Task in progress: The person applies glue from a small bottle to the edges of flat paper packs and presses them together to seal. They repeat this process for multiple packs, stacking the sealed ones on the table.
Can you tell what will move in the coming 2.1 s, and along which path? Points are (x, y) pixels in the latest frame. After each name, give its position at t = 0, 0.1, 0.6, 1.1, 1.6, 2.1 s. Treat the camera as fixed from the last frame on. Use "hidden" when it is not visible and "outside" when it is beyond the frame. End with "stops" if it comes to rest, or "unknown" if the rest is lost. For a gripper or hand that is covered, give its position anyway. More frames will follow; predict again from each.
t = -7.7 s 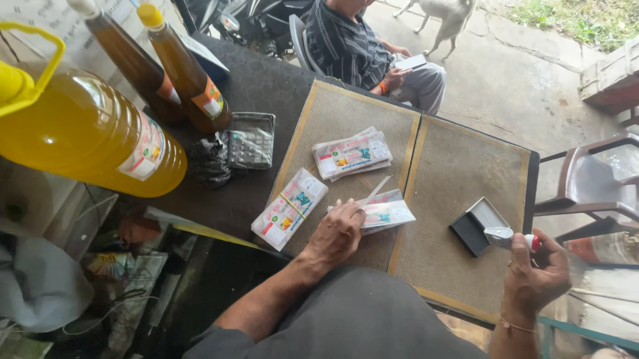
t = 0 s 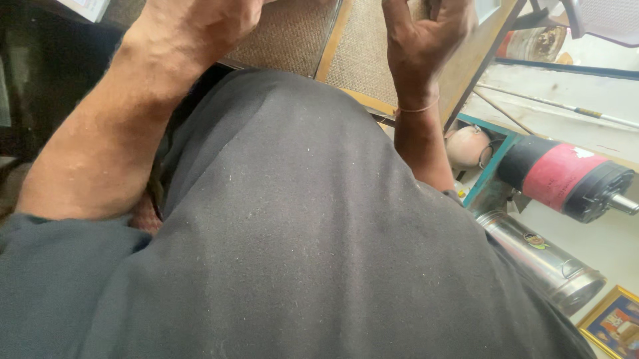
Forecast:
metal stamp with red and white handle: hidden hidden hidden (455, 5) (450, 1) (442, 2)

